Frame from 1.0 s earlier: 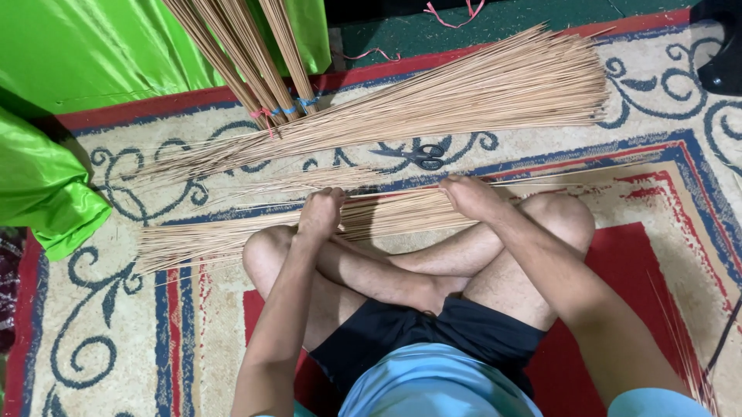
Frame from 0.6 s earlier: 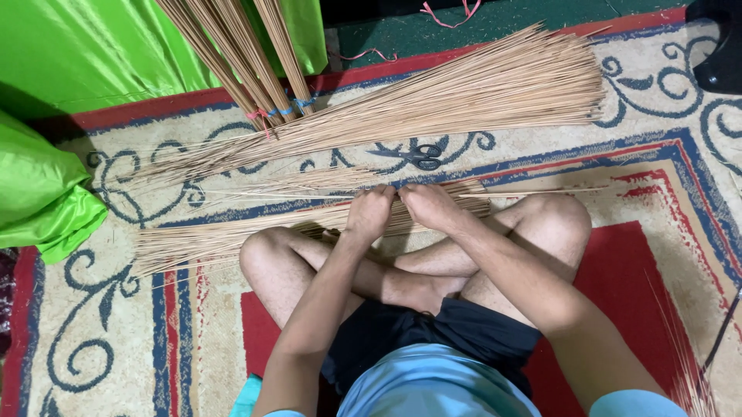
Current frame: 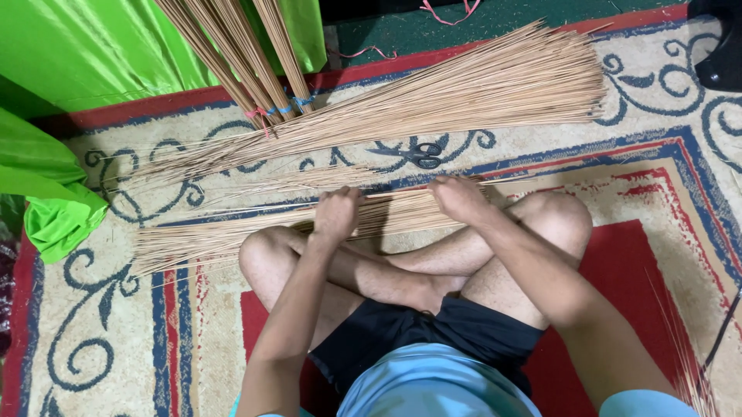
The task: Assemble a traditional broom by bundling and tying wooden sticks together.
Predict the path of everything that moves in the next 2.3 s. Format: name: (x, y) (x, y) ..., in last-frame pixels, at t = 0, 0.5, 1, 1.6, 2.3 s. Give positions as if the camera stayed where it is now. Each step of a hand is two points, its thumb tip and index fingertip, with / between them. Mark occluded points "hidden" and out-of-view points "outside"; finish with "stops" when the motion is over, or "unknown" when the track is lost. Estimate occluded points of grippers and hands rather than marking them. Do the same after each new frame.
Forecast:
single thin wooden stick: (366, 197) (330, 204) hidden hidden hidden
left hand: (361, 203)/(358, 202) (360, 205)/(359, 208) (385, 215)/(383, 220) (388, 218)/(381, 218) (391, 222)/(383, 219)
right hand: (435, 197)/(436, 198) (469, 193)/(465, 195) (490, 198)/(493, 200) (489, 201)/(502, 193) (492, 197)/(503, 192)

